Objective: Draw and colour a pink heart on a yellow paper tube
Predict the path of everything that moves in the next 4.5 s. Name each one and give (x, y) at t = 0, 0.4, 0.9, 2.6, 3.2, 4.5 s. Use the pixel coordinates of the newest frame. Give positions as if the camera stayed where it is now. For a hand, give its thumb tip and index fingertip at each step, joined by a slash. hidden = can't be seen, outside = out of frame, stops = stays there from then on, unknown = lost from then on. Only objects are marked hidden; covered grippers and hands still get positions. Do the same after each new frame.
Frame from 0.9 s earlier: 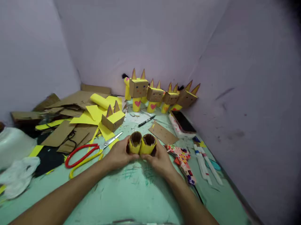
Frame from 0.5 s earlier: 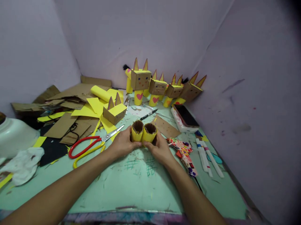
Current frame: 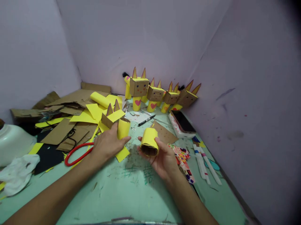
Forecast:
yellow paper-covered cardboard tube: (150, 142) (140, 146) (137, 157) (144, 152) (141, 154) (139, 157)
yellow paper-covered cardboard tube: (123, 129) (147, 131) stops
left hand: (129, 136)/(120, 126) (134, 147)/(138, 137) (131, 150)/(139, 152) (133, 161)/(133, 150) (139, 157)/(139, 154) (131, 158)/(144, 151)
right hand: (154, 138)/(148, 133) (147, 140)/(139, 140) (131, 171)/(134, 143) (149, 149)/(139, 143) (137, 160)/(132, 151) (138, 162)/(135, 152)

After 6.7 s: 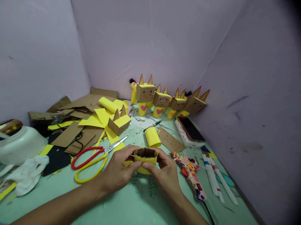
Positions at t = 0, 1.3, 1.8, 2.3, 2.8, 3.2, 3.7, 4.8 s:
yellow paper-covered cardboard tube: (145, 161) (141, 160) (141, 157) (142, 165) (143, 169) (141, 166) (143, 165) (126, 152)
yellow paper-covered cardboard tube: (152, 137) (152, 137) (152, 137) (152, 137) (152, 137) (152, 137) (152, 137) (149, 146)
left hand: (142, 161)/(145, 150) (134, 160)/(140, 160) (137, 156)/(140, 152) (141, 161)/(141, 157) (143, 159)/(141, 164) (144, 152)/(140, 153) (144, 152)/(140, 155) (127, 141)/(125, 133)
right hand: (143, 162)/(145, 150) (150, 163)/(148, 166) (146, 164)/(154, 147) (144, 162)/(142, 157) (145, 159)/(143, 162) (142, 160)/(139, 159) (142, 158)/(139, 159) (142, 148)/(146, 130)

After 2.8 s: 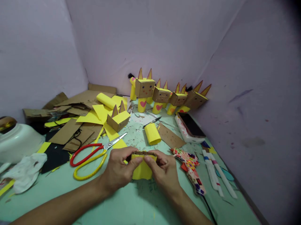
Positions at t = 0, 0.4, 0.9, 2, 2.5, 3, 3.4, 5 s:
yellow paper-covered cardboard tube: (142, 166) (141, 164) (143, 163) (122, 149) (128, 144) stops
yellow paper-covered cardboard tube: (152, 134) (152, 134) (152, 134) (148, 142) (145, 158) (143, 164) (142, 166) (148, 162)
left hand: (142, 156)/(141, 161) (143, 148)/(139, 150) (143, 148)/(139, 151) (126, 138)/(123, 130) (141, 162)/(147, 152) (139, 162)/(140, 161) (143, 159)/(137, 165) (88, 164)/(101, 149)
right hand: (144, 156)/(142, 158) (141, 157)/(138, 156) (142, 154)/(139, 156) (141, 144)/(146, 126) (144, 166)/(144, 150) (142, 165)/(141, 162) (141, 161)/(142, 161) (146, 159)/(143, 153)

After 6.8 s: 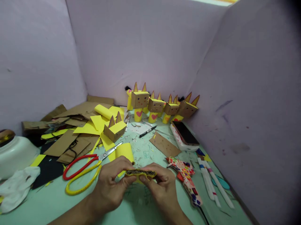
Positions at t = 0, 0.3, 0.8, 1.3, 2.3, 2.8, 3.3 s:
yellow paper-covered cardboard tube: (140, 175) (141, 177) (140, 177) (141, 177) (140, 166) (139, 172) (139, 177)
left hand: (135, 175)/(136, 176) (135, 178)/(135, 181) (139, 167)/(129, 174) (140, 166)/(130, 172) (144, 179)/(144, 159) (142, 173)/(139, 160) (140, 168)/(136, 171)
right hand: (141, 175)/(138, 173) (141, 177)/(139, 174) (142, 170)/(141, 171) (142, 168)/(142, 170) (130, 181)/(135, 155) (136, 174)/(137, 168) (138, 172)/(136, 171)

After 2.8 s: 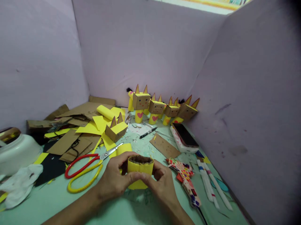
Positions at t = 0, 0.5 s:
left hand: (143, 172)/(140, 160) (141, 167)/(137, 171)

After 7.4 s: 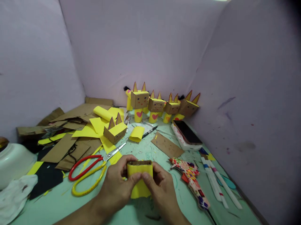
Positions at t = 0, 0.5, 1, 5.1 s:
yellow paper-covered cardboard tube: (140, 179) (137, 181) (141, 174) (145, 184)
scissors with red and yellow handles: (96, 167) (96, 167) (96, 167) (107, 190)
left hand: (142, 172)/(136, 163) (141, 170)/(133, 165) (141, 167)/(137, 155) (95, 187)/(116, 187)

